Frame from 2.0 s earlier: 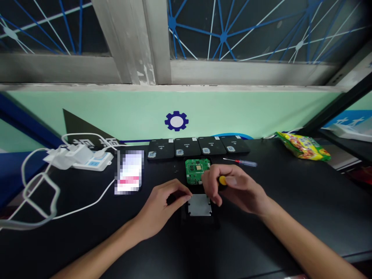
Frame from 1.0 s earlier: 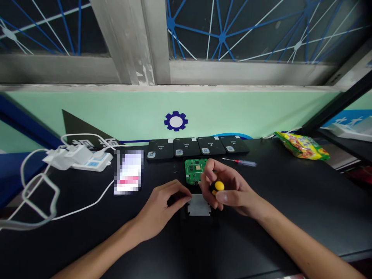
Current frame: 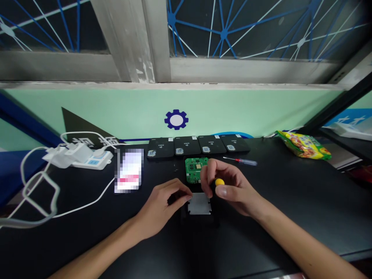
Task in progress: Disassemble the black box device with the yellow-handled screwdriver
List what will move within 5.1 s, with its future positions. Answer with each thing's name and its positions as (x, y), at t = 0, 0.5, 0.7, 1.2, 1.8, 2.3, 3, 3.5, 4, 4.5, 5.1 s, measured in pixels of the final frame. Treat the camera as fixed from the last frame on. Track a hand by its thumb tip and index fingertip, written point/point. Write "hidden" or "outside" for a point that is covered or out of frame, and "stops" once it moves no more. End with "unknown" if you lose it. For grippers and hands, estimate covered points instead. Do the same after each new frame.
yellow and black handled screwdriver: (217, 185) (217, 183) (215, 188) (210, 190) (216, 185) (218, 181) (217, 182) (197, 234) (211, 203) (222, 183) (223, 184)
right hand: (215, 192)/(215, 186) (215, 190)/(212, 182) (203, 204)/(207, 194) (203, 203)/(204, 203) (219, 179)/(213, 191) (217, 182)/(214, 186) (216, 183)/(212, 186) outside/(188, 250) (208, 218)/(206, 218) (225, 171)/(221, 191) (235, 152)/(222, 184)

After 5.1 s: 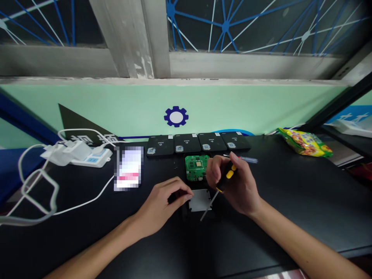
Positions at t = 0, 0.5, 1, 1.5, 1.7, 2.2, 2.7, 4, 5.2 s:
yellow and black handled screwdriver: (223, 181) (224, 179) (210, 192) (213, 183) (212, 180) (207, 182) (217, 173) (218, 182) (230, 182)
left hand: (190, 195)/(192, 198) (192, 196)/(193, 198) (190, 197)/(194, 201) (190, 192)/(190, 195) (190, 189)/(189, 191) (187, 183)/(185, 185) (181, 176)/(180, 181) (181, 175)/(180, 179) (177, 173)/(178, 184)
right hand: (236, 149)/(222, 182) (238, 143)/(227, 174) (201, 181)/(202, 203) (222, 160)/(211, 181) (223, 162)/(208, 181) (218, 168)/(206, 188) (230, 158)/(217, 177) (223, 177)/(209, 190) (228, 167)/(228, 191)

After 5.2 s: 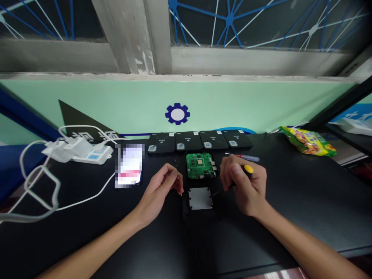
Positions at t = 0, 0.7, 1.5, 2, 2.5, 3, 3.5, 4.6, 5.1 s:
yellow and black handled screwdriver: (232, 181) (229, 180) (224, 174) (221, 182) (208, 195) (215, 183) (216, 179) (215, 185) (215, 185)
left hand: (178, 171)/(179, 181) (179, 171)/(179, 181) (184, 175)/(183, 186) (184, 176)/(183, 186) (189, 182)/(186, 192) (190, 182)/(187, 192) (191, 183)/(188, 192) (193, 188)/(189, 196) (193, 189)/(190, 196)
right hand: (231, 165)/(230, 189) (222, 169)/(226, 191) (235, 152)/(230, 185) (230, 175)/(221, 182) (215, 200)/(206, 198) (219, 185)/(211, 184) (222, 176)/(214, 181) (223, 181)/(216, 204) (221, 179)/(216, 205)

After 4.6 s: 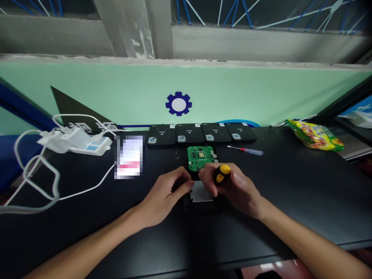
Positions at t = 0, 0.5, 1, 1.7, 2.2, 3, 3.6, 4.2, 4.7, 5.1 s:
yellow and black handled screwdriver: (219, 177) (218, 177) (213, 186) (200, 210) (198, 212) (210, 193) (221, 192) (215, 191) (201, 255) (207, 225)
right hand: (228, 174)/(218, 198) (225, 172)/(218, 198) (216, 188)/(215, 207) (192, 239)/(201, 228) (191, 247)/(200, 229) (219, 199)/(215, 208) (239, 202)/(227, 206) (224, 198)/(224, 208) outside/(201, 261) outside/(219, 227)

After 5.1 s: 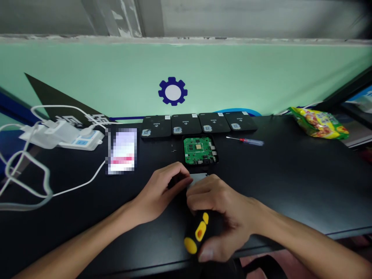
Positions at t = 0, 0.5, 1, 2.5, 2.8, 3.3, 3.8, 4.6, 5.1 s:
yellow and black handled screwdriver: (202, 222) (216, 205) (228, 175) (209, 158) (188, 150) (188, 170) (189, 176) (198, 168) (191, 175)
left hand: (192, 178)/(188, 185) (189, 181)/(189, 185) (190, 180)/(190, 180) (185, 178)/(180, 170) (185, 180)/(179, 173) (184, 184)/(178, 181) (185, 184)/(175, 185) (184, 186)/(183, 183) (185, 185)/(181, 186)
right hand: outside/(214, 223) (239, 259)/(220, 218) (270, 180)/(242, 191) (240, 120)/(219, 177) (190, 130)/(188, 173) (183, 156)/(189, 189) (184, 163)/(191, 196) (189, 168)/(192, 174) (191, 176)/(186, 179)

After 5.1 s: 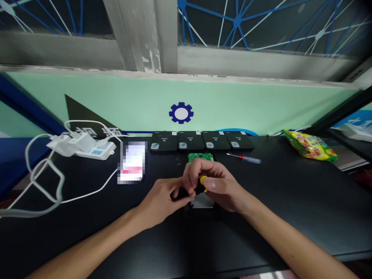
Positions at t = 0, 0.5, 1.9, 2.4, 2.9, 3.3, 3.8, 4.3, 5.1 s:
right hand: (202, 184)/(197, 187) (205, 169)/(198, 200) (205, 170)/(196, 193) (199, 192)/(204, 177) (202, 179)/(194, 191) (200, 191)/(199, 182) (199, 189)/(202, 177) (204, 168)/(200, 192) (201, 178)/(197, 195)

